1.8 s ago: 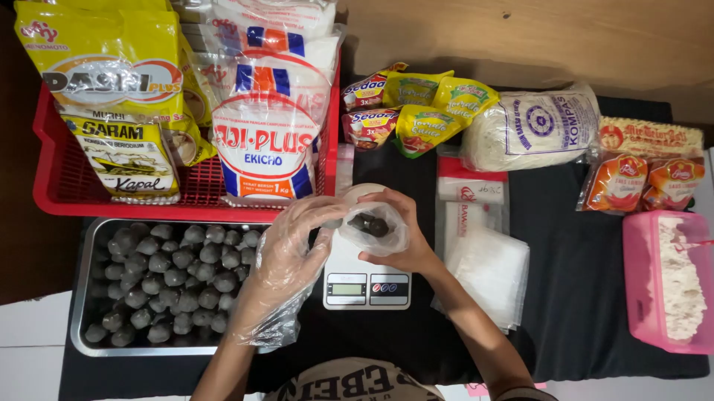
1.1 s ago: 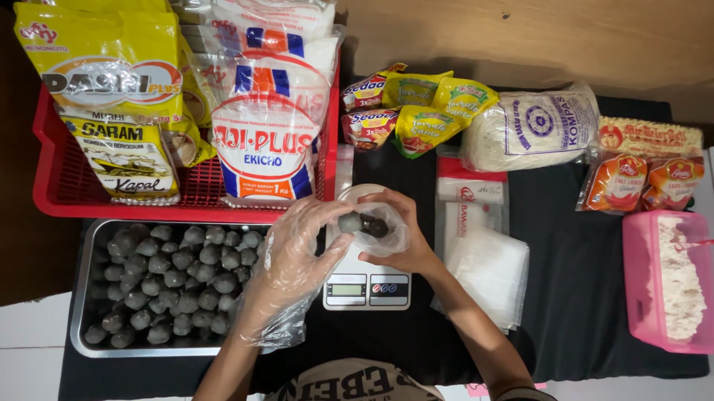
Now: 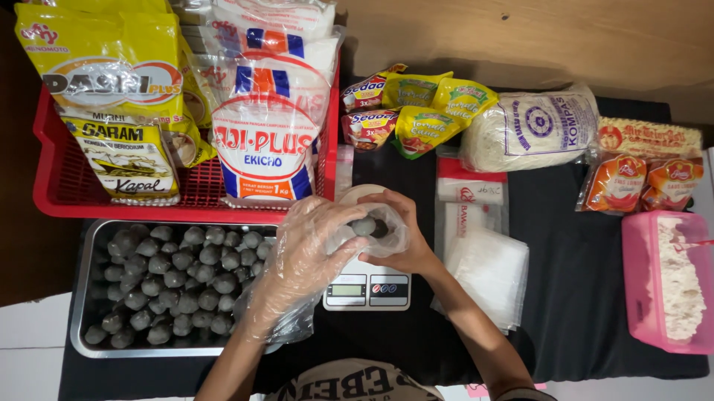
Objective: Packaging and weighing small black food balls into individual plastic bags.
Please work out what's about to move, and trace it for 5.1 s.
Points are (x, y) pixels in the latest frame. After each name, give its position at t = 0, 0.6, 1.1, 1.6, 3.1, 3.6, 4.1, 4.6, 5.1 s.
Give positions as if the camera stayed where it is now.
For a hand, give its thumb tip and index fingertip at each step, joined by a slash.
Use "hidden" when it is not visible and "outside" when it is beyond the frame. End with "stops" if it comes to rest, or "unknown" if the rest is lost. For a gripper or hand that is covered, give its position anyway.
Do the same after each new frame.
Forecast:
left hand: (367, 238)/(368, 214) (367, 238)/(368, 214) (372, 239)/(373, 212) (361, 240)/(360, 227) (354, 242)/(360, 211) (328, 244)/(334, 221) (297, 248)/(302, 248) (273, 255)/(272, 243) (281, 271)/(276, 242)

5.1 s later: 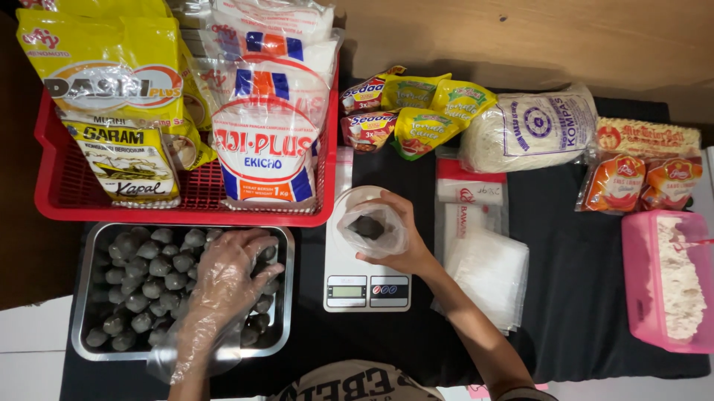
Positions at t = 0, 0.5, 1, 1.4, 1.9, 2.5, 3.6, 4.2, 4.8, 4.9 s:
left hand: (280, 272)/(274, 243) (275, 276)/(273, 248) (275, 271)/(270, 260) (276, 271)/(275, 258) (276, 295)/(279, 258) (263, 284)/(272, 266) (267, 267)/(282, 248) (269, 260)/(284, 241) stops

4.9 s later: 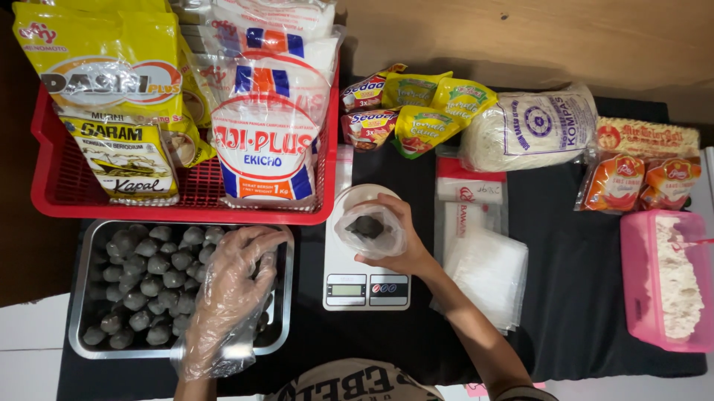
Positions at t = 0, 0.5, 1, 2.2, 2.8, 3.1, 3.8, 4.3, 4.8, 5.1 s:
small black food ball: hidden (276, 243) (288, 240) (317, 240) (321, 241) (329, 240) (353, 239) hidden hidden hidden
left hand: (269, 261)/(284, 239) (281, 258)/(282, 230) (296, 254)/(294, 227) (327, 245)/(326, 224) (331, 249)/(330, 226) (337, 248)/(333, 222) (358, 252)/(359, 224) (363, 253)/(362, 222) (351, 243)/(353, 224) (347, 238)/(350, 229)

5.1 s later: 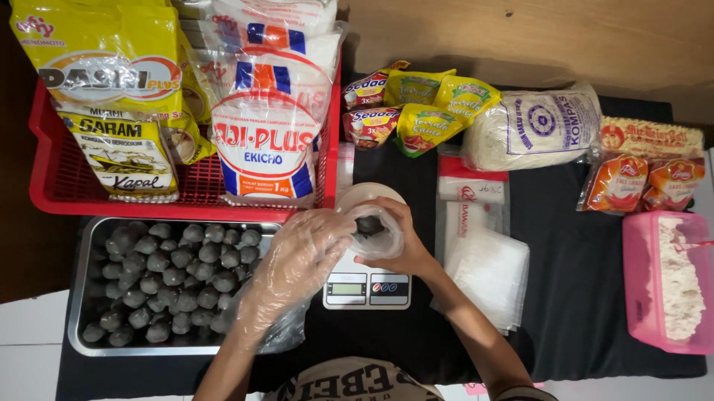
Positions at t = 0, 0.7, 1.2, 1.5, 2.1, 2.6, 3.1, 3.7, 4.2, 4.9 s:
left hand: (348, 238)/(352, 229) (355, 244)/(359, 244) (358, 251)/(364, 252) (362, 254)/(362, 257) (362, 259)/(368, 253) (360, 265)/(365, 245) (342, 263)/(345, 236) (310, 262)/(312, 237) (289, 258)/(290, 240) (268, 259)/(263, 242)

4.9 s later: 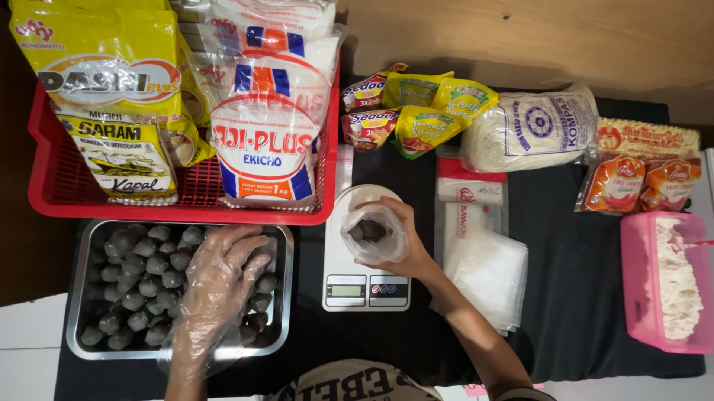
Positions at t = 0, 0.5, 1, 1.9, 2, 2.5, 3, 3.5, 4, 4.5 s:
left hand: (268, 259)/(263, 242) (266, 258)/(258, 237) (259, 259)/(249, 236) (234, 256)/(234, 237) (233, 256)/(237, 237) (243, 258)/(244, 236) (263, 262)/(243, 234) (259, 263)/(247, 249) (255, 272)/(246, 247) (258, 268)/(240, 245)

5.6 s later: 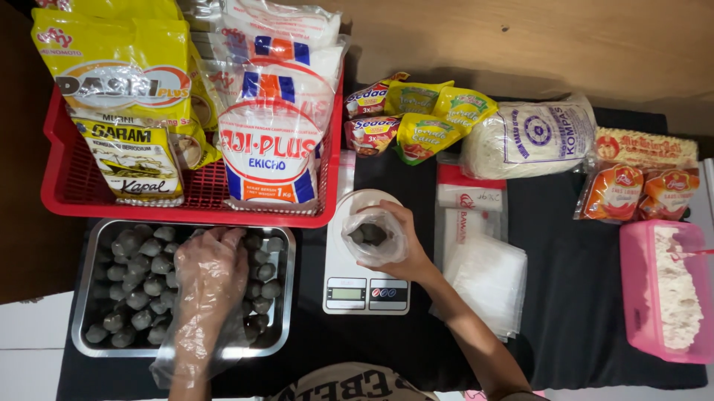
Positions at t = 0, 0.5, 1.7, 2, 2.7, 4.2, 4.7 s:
small black food ball: hidden (237, 241) (267, 237) (277, 235) (309, 232) (319, 236) (318, 237)
left hand: (244, 252)/(242, 238) (245, 248)/(241, 226) (279, 250)/(269, 224) (291, 242)/(283, 222) (324, 240)/(322, 215) (330, 247)/(332, 224) (329, 247)/(332, 223)
right hand: (362, 265)/(384, 203) (360, 265)/(382, 206) (361, 265)/(381, 206) (361, 266)/(382, 203) (361, 265)/(382, 205) (356, 271)/(377, 216) (359, 267)/(378, 214)

